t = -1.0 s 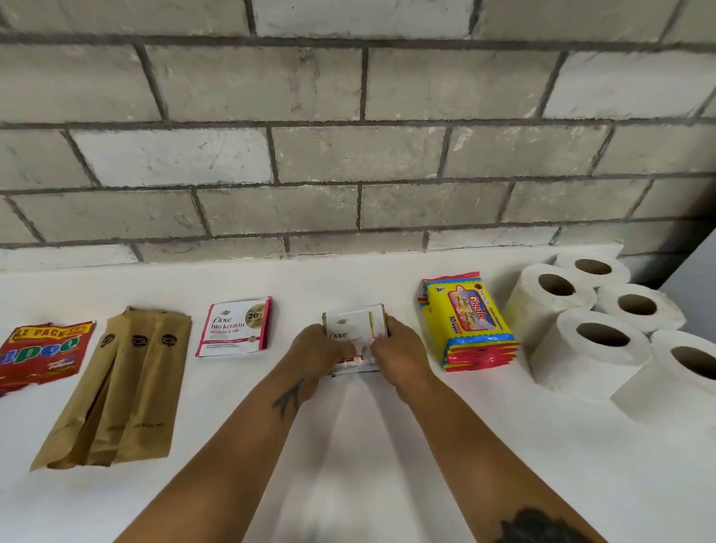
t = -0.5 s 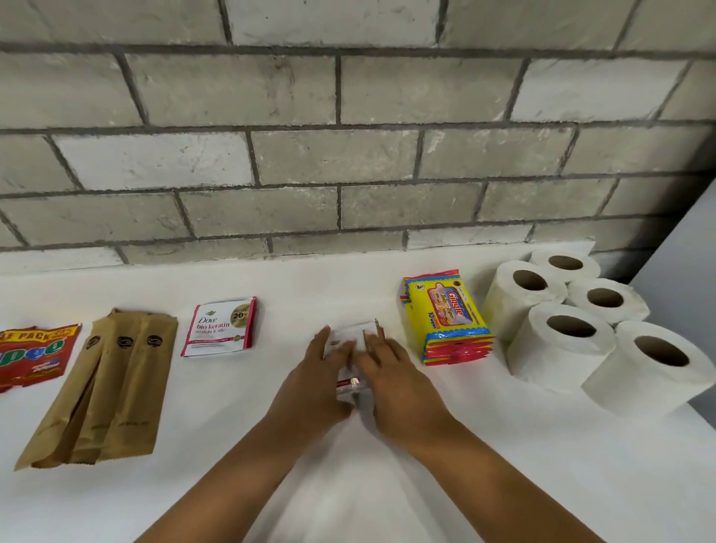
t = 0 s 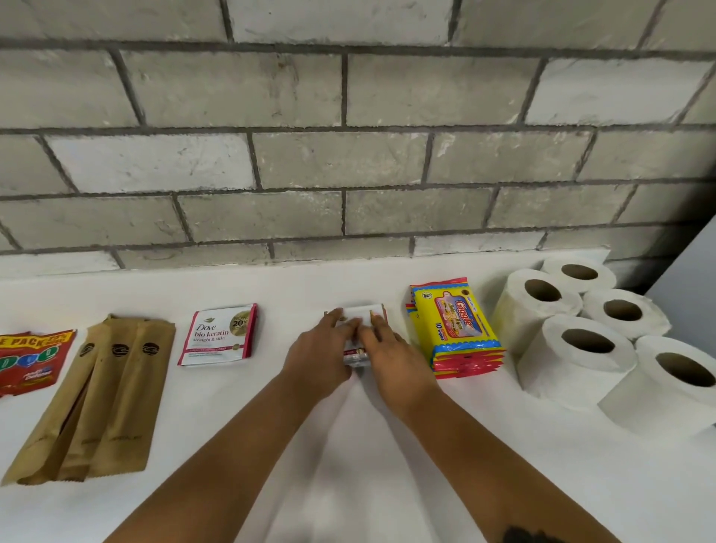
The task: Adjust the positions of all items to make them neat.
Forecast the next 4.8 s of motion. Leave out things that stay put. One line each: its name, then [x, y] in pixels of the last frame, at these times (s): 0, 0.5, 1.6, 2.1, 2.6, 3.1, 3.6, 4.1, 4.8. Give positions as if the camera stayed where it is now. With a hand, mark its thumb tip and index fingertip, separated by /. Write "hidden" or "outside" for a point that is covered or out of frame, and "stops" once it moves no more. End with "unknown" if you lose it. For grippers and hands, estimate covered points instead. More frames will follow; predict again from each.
stack of pink and white Dove sachets: [219, 335] [219, 335] [230, 336] [256, 349] [273, 334] [279, 327] stops
bunch of long brown paper packets: [98, 397] [98, 397] [98, 397] [98, 397] [98, 397] [98, 397] [115, 395] [124, 390] [184, 384]
left hand: [352, 361]/[360, 311] [352, 348]/[351, 294] [209, 340]/[202, 344] [244, 400]/[243, 328] [253, 365]/[262, 346] [255, 357]/[264, 326] [94, 359]/[107, 333] [109, 392]/[112, 353] [170, 382]/[181, 344]
right hand: [372, 355]/[358, 320] [368, 347]/[358, 309] [244, 354]/[250, 320] [264, 387]/[251, 347] [283, 360]/[271, 344] [290, 354]/[278, 332] [158, 381]/[166, 343] [107, 404]/[128, 372] [167, 394]/[190, 367]

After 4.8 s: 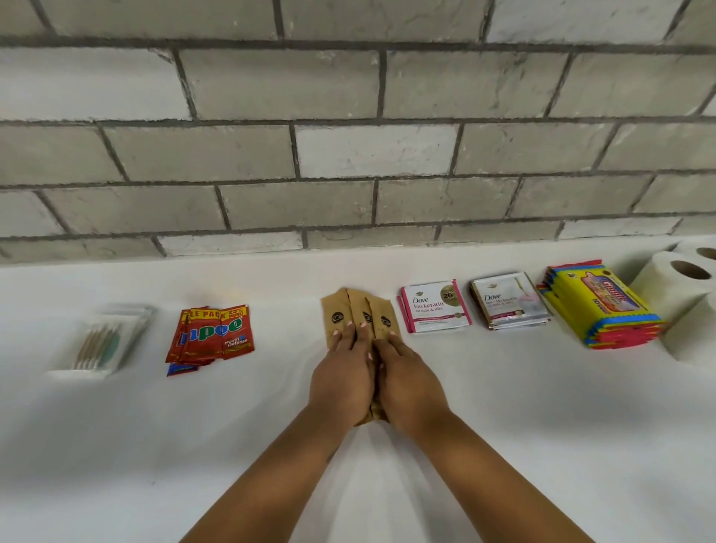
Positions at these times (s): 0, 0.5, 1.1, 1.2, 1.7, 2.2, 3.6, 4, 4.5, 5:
stack of red toothpaste sachets: [211, 335] [211, 335] [211, 335] [211, 335] [210, 333] [230, 329] [270, 329] stops
clear packets of cotton swabs: [103, 341] [103, 341] [103, 341] [103, 341] [103, 341] [103, 341] [118, 345] [139, 363] [157, 367] [179, 335]
left hand: [370, 347]/[365, 315] [368, 346]/[362, 316] [354, 344]/[343, 314] [332, 342]/[325, 311] [194, 348]/[186, 317] [231, 350]/[219, 317] [82, 347]/[79, 348] [114, 364]/[105, 344] [133, 401]/[149, 341] [162, 363]/[172, 320]
right hand: [371, 357]/[373, 336] [375, 354]/[373, 328] [370, 351]/[366, 334] [374, 346]/[368, 336] [225, 347]/[221, 318] [237, 350]/[239, 320] [110, 375]/[120, 339] [127, 396]/[133, 367] [129, 397]/[136, 352] [164, 359]/[165, 322]

